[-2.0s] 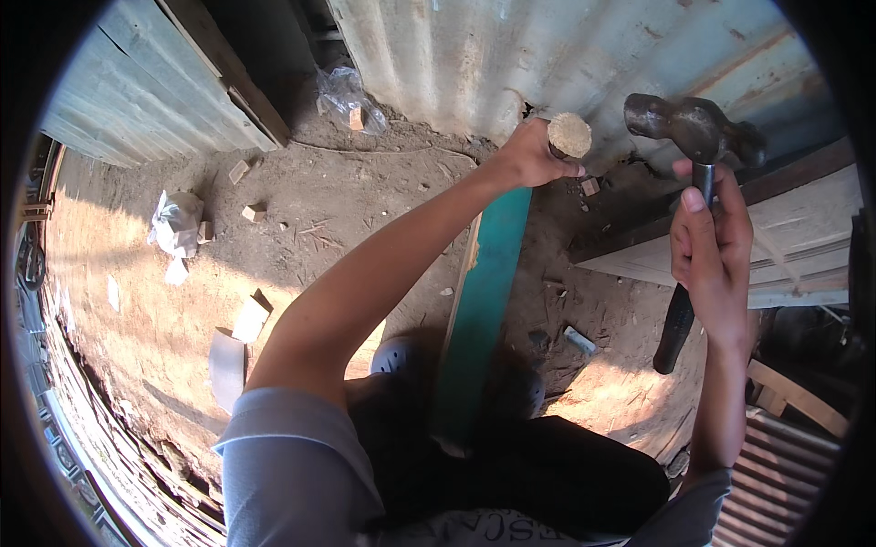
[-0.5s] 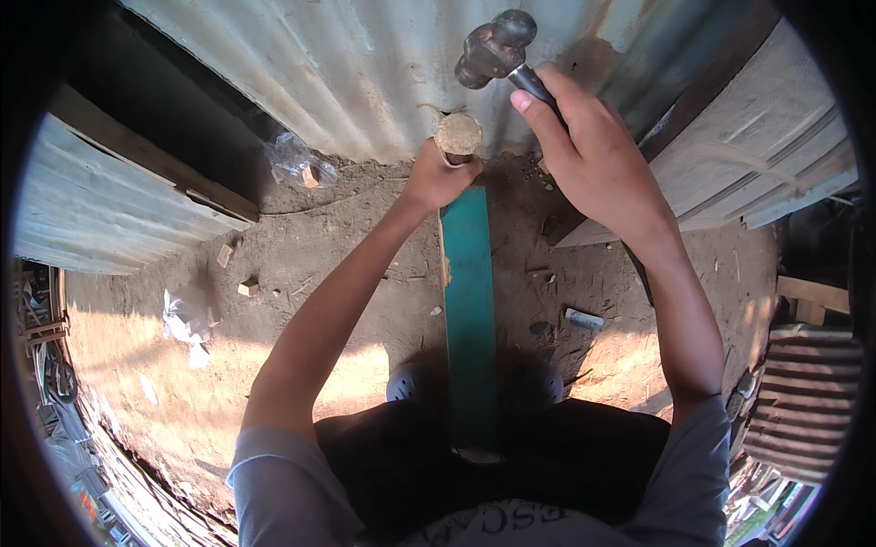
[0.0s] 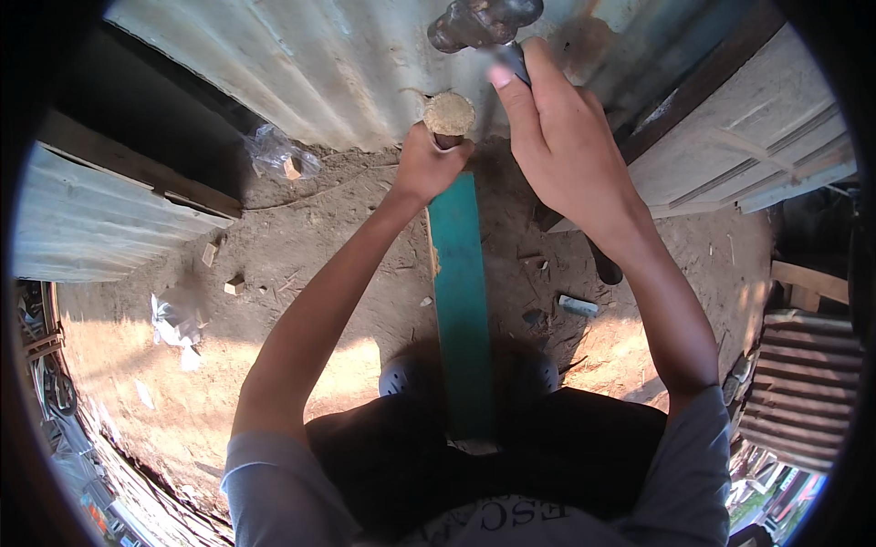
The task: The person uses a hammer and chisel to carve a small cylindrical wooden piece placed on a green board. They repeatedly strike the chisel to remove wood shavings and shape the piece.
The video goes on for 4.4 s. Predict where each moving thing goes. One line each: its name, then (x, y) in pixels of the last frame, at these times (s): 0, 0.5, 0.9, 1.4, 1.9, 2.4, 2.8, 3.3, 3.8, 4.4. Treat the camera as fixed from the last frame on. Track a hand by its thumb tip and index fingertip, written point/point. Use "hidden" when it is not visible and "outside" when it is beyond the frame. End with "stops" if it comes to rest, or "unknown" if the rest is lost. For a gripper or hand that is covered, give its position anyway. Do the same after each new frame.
ball-peen hammer with black handle: (512, 57) (502, 93) (513, 102) (536, 92) (544, 130) (661, 232) (636, 269) (543, 268) (576, 291) (580, 295)
chisel with wooden handle: (446, 134) (459, 142) (456, 141) (476, 153) (471, 161) (486, 264) (437, 262) (400, 212) (416, 198) (419, 247)
green wooden board: (463, 301) (463, 301) (463, 301) (463, 301) (463, 301) (463, 301) (463, 301) (463, 301) (462, 315) (475, 341)
left hand: (468, 142)/(461, 148) (479, 146)/(474, 144) (474, 144)/(469, 150) (492, 160)/(490, 138) (491, 168)/(488, 148) (500, 296)/(509, 286) (465, 287)/(474, 270) (419, 210)/(417, 192) (441, 196)/(432, 192) (463, 246)/(459, 231)
right hand: (492, 86)/(513, 97) (499, 105)/(523, 119) (513, 107)/(531, 124) (534, 97)/(552, 112) (534, 142)/(550, 154) (646, 237)/(637, 227) (621, 275)/(617, 262) (541, 281)/(542, 268) (569, 300)/(568, 291) (573, 300)/(574, 302)

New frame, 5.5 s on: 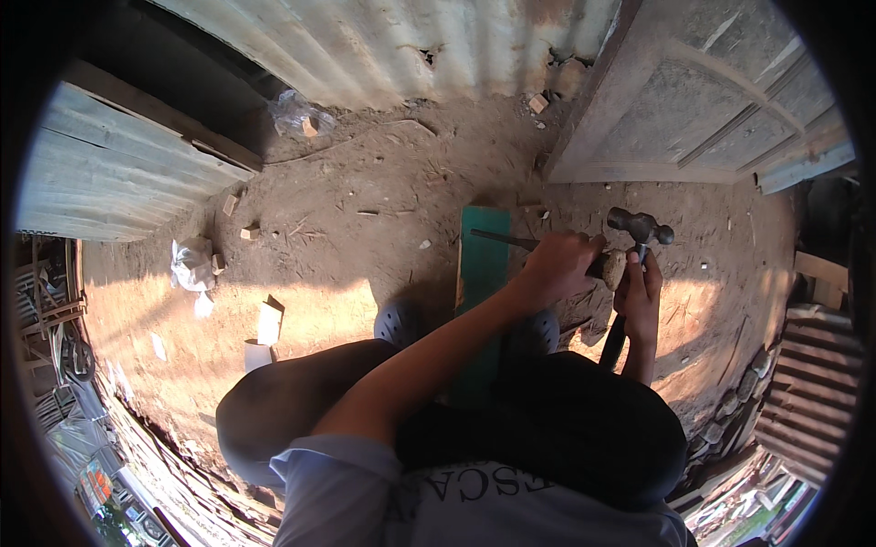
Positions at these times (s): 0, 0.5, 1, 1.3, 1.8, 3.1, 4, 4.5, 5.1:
ball-peen hammer with black handle: (639, 253) (647, 272) (679, 295) (682, 299) (637, 293) (653, 292) (647, 290) (651, 282) (672, 283)
chisel with wooden handle: (545, 249) (539, 254) (546, 248) (541, 248) (543, 257) (497, 257) (510, 254) (520, 249) (518, 242)
left hand: (586, 281)/(593, 246) (576, 275)/(577, 249) (581, 263)/(578, 247) (574, 262)/(572, 246) (568, 272)/(568, 259) (525, 300)/(529, 288) (543, 277)/(548, 247) (557, 270)/(557, 242) (553, 260)/(549, 230)
right hand: (633, 251)/(625, 258) (648, 273)/(633, 275) (679, 294)/(659, 300) (678, 294)/(658, 299) (636, 293)/(626, 302) (654, 292)/(639, 310) (646, 291)/(632, 310) (648, 282)/(635, 298) (672, 280)/(654, 294)

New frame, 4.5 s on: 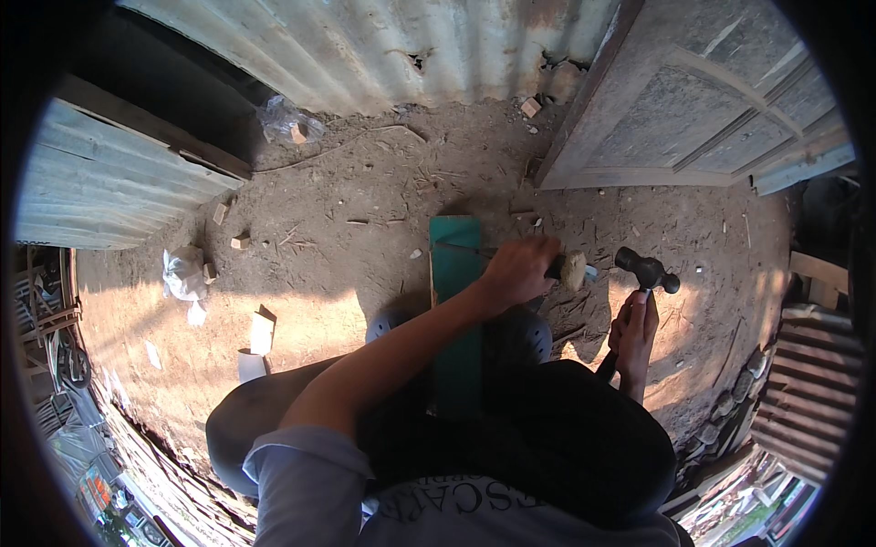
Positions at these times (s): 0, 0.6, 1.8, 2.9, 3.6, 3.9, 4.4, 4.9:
ball-peen hammer with black handle: (645, 291) (666, 293) (617, 313) (614, 312) (624, 317) (625, 313) (640, 188) (586, 108)
chisel with wooden handle: (512, 258) (509, 251) (469, 294) (490, 285) (509, 264) (510, 248) (474, 165) (474, 175)
left hand: (549, 279)/(549, 251) (546, 269)/(541, 239) (495, 326)/(496, 318) (516, 316)/(532, 299) (536, 298)/(548, 268) (542, 265)/(543, 236) (495, 174)/(493, 164) (496, 182)/(493, 176)
right hand: (642, 291)/(628, 307) (667, 291)/(648, 304) (615, 310)/(603, 314) (614, 309)/(601, 318) (622, 314)/(608, 322) (623, 311)/(609, 319) (632, 195)/(622, 194) (554, 131)/(565, 133)

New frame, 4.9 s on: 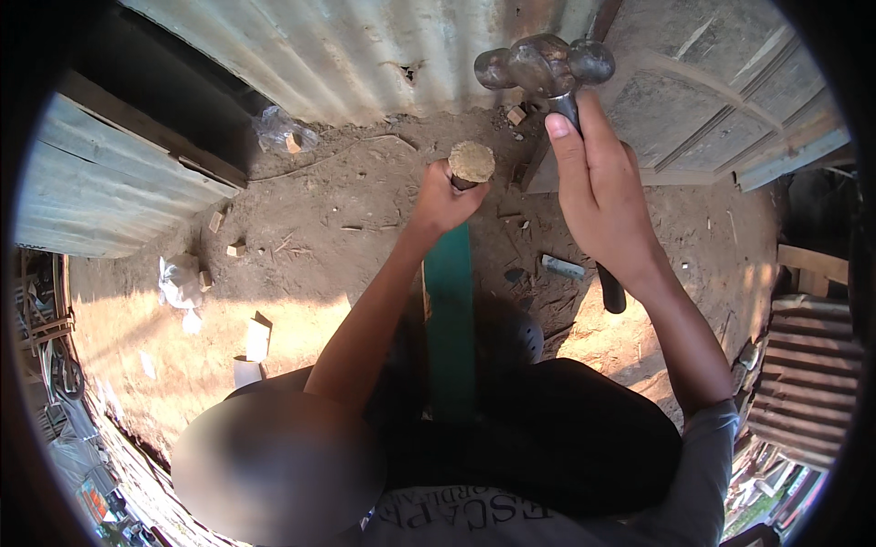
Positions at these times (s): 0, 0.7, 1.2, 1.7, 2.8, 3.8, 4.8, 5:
ball-peen hammer with black handle: (565, 112) (577, 151) (601, 172) (574, 169) (528, 164) (490, 163) (561, 144) (583, 155)
chisel with wooden handle: (465, 179) (493, 245) (477, 243) (416, 169) (408, 178) (433, 192) (495, 263) (437, 273)
left hand: (485, 186)/(483, 180) (526, 258)/(524, 244) (505, 257)/(500, 234) (441, 159)/(438, 162) (435, 171)/(430, 166) (459, 184)/(456, 179) (513, 283)/(514, 264) (472, 293)/(474, 275)
right hand: (538, 134)/(548, 136) (571, 157)/(573, 166) (589, 177)/(588, 191) (563, 176)/(561, 182) (519, 174)/(529, 178) (488, 166)/(503, 167) (550, 150)/(556, 166) (573, 154)/(576, 176)

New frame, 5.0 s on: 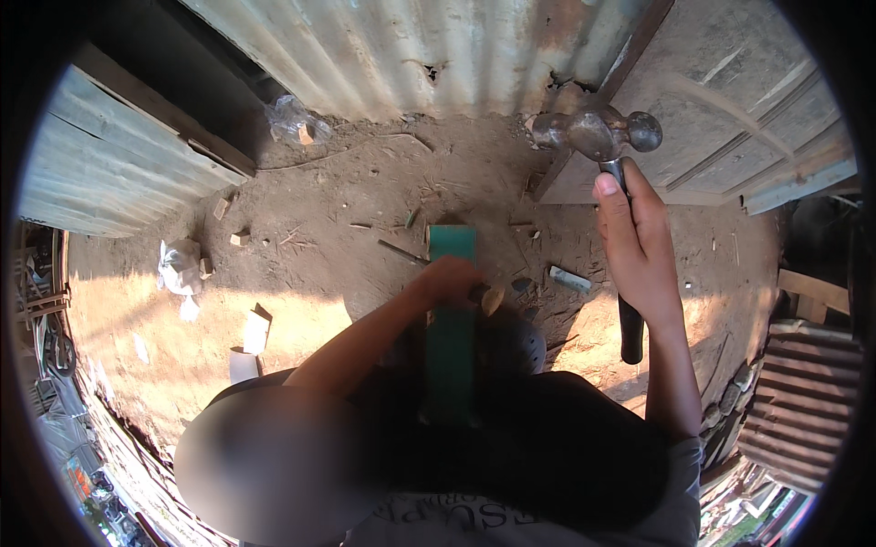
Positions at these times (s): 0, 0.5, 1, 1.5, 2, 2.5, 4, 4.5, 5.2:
ball-peen hammer with black handle: (610, 171) (610, 185) (569, 76) (578, 111) (556, 131) (522, 125) (465, 158) (489, 119) (519, 208)
chisel with wooden handle: (445, 275) (502, 249) (448, 157) (454, 168) (422, 196) (409, 188) (429, 196) (427, 213) (435, 275)
left hand: (479, 298)/(481, 279) (534, 264)/(532, 239) (476, 147)/(469, 152) (472, 190)/(470, 172) (454, 214)/(447, 209) (440, 205)/(435, 197) (453, 207)/(455, 185) (449, 238)/(448, 226) (453, 294)/(450, 281)
right hand: (602, 169)/(601, 191) (602, 187)/(598, 208) (569, 93)/(578, 126) (572, 125)/(577, 149) (551, 142)/(559, 161) (513, 134)/(530, 155) (469, 169)/(485, 163) (479, 136)/(503, 152) (491, 229)/(516, 225)

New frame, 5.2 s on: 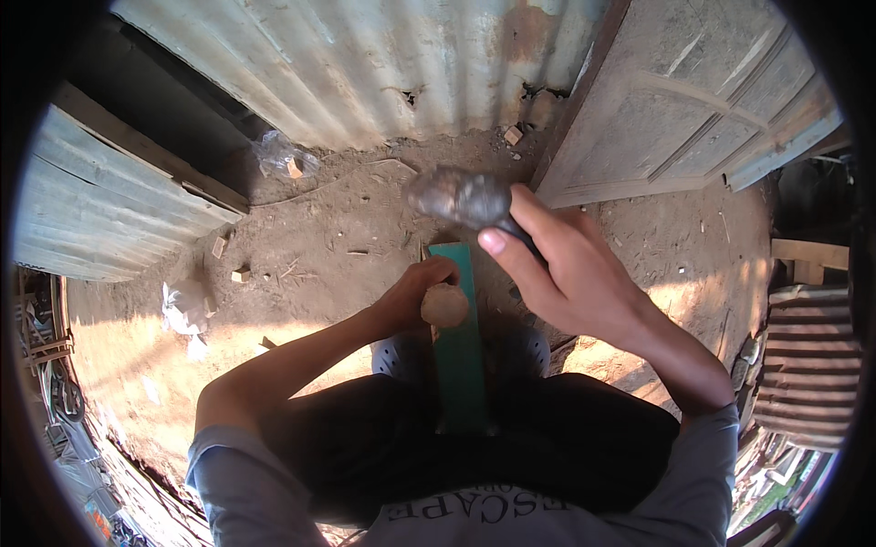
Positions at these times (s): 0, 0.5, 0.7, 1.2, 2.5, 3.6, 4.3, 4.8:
ball-peen hammer with black handle: (509, 226) (488, 446) (490, 429) (490, 391) (496, 408) (505, 397) (548, 394) (534, 435)
chisel with wooden handle: (438, 294) (437, 322) (440, 319) (432, 310) (447, 313) (450, 320) (481, 312) (480, 313)
left hand: (457, 310)/(452, 298) (460, 341)/(452, 330) (462, 341)/(454, 329) (450, 337)/(442, 325) (469, 324)/(459, 315) (464, 340)/(468, 331) (498, 331)/(494, 316) (494, 335)/(493, 321)
right hand: (486, 248)/(508, 241) (485, 447)/(506, 419) (490, 437)/(511, 410) (489, 418)/(513, 393) (498, 429)/(521, 396) (511, 412)/(535, 382) (541, 400)/(564, 371) (533, 432)/(554, 397)

